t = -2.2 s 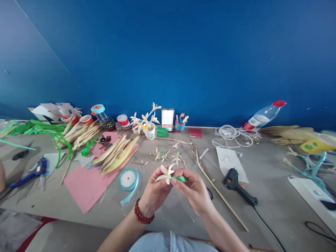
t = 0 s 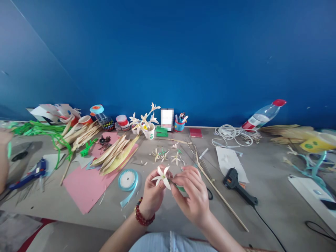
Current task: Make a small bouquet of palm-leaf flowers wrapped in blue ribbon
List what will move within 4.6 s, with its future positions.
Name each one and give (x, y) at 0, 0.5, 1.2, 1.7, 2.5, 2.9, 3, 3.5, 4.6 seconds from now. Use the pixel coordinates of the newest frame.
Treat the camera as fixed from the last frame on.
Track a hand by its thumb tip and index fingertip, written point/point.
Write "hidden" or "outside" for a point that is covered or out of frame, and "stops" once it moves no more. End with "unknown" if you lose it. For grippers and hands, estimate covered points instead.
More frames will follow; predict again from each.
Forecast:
cream palm-leaf flower with green-wrapped stem: (164, 178) (162, 176) (160, 186) (163, 183) (162, 180) (163, 179) (163, 178) (164, 178) (162, 180)
left hand: (167, 180)/(166, 178) (164, 178)/(165, 179) (163, 190)/(165, 189) (166, 187)/(167, 186) (164, 182)/(165, 183) (164, 182)/(165, 181) (165, 182)/(166, 180) (166, 183)/(164, 180) (165, 185)/(166, 184)
right hand: (174, 182)/(172, 185) (173, 186)/(169, 183) (177, 181)/(171, 194) (171, 189)/(175, 196) (172, 187)/(169, 193) (170, 186)/(172, 191) (170, 185)/(173, 192) (174, 190)/(171, 190) (170, 186)/(172, 191)

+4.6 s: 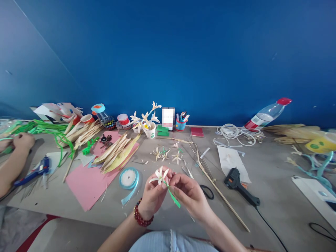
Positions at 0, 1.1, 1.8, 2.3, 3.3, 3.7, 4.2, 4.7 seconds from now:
right hand: (171, 185)/(172, 190) (170, 187)/(171, 192) (170, 187)/(173, 191) (175, 185)/(173, 193) (173, 182)/(173, 186) (188, 176)/(188, 183) (178, 186)/(177, 192) (181, 184)/(181, 191)

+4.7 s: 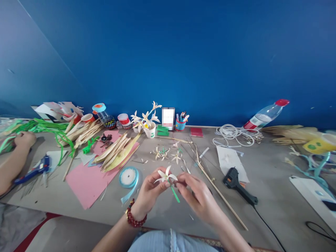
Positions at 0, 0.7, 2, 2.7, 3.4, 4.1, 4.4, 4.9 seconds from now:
cream palm-leaf flower with green-wrapped stem: (167, 178) (161, 175) (139, 163) (164, 172) (165, 175) stops
left hand: (170, 183)/(172, 180) (165, 183)/(166, 186) (143, 169)/(143, 169) (167, 179)/(169, 182) (169, 182)/(170, 185) (168, 185)/(170, 187) (170, 184)/(172, 180) (168, 184)/(168, 182)
right hand: (180, 182)/(180, 189) (189, 173)/(186, 174) (208, 162)/(203, 166) (175, 181)/(174, 187) (173, 186)/(172, 188) (172, 186)/(173, 188) (172, 183)/(174, 186) (172, 185)/(176, 190)

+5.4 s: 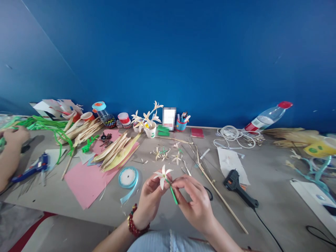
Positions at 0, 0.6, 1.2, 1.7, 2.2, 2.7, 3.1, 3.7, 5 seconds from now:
cream palm-leaf flower with green-wrapped stem: (164, 176) (162, 173) (162, 174) (161, 176) (162, 179) (166, 178) (165, 175) (166, 183) (165, 184)
left hand: (167, 182)/(167, 181) (166, 178)/(166, 177) (164, 178)/(163, 179) (165, 180)/(163, 183) (166, 182)/(164, 183) (169, 183)/(166, 179) (170, 179)/(167, 179) (171, 185)/(170, 187) (169, 188)/(170, 189)
right hand: (177, 187)/(174, 192) (170, 188)/(169, 184) (174, 187)/(168, 187) (175, 188)/(171, 190) (175, 183)/(175, 187) (177, 184)/(176, 188) (177, 186)/(173, 187) (176, 186)/(181, 188) (174, 189)/(179, 188)

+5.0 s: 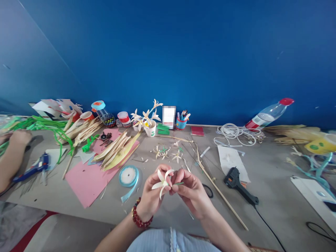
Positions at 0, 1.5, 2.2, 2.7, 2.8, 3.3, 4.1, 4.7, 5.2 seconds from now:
left hand: (169, 186)/(170, 187) (170, 181)/(168, 182) (168, 181)/(169, 184) (168, 181)/(166, 181) (168, 182)/(166, 182) (169, 181)/(168, 181) (168, 181)/(167, 183) (170, 180)/(168, 179) (170, 181)/(168, 185)
right hand: (174, 187)/(179, 186) (176, 183)/(178, 179) (174, 183)/(177, 178) (176, 180)/(179, 179) (175, 180)/(178, 178) (175, 181)/(180, 178) (176, 181)/(181, 177) (178, 183)/(184, 188) (176, 181)/(182, 179)

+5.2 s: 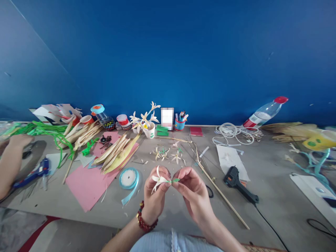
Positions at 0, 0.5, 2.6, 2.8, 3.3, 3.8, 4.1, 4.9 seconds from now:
cream palm-leaf flower with green-wrapped stem: (162, 180) (161, 184) (162, 182) (161, 180) (161, 182) (162, 190) (161, 183) (161, 176)
right hand: (175, 182)/(180, 179) (173, 185)/(178, 180) (179, 186)/(183, 190) (180, 188)/(180, 195) (181, 189)/(180, 193) (175, 187)/(178, 186) (175, 184)/(178, 179) (176, 182)/(176, 186)

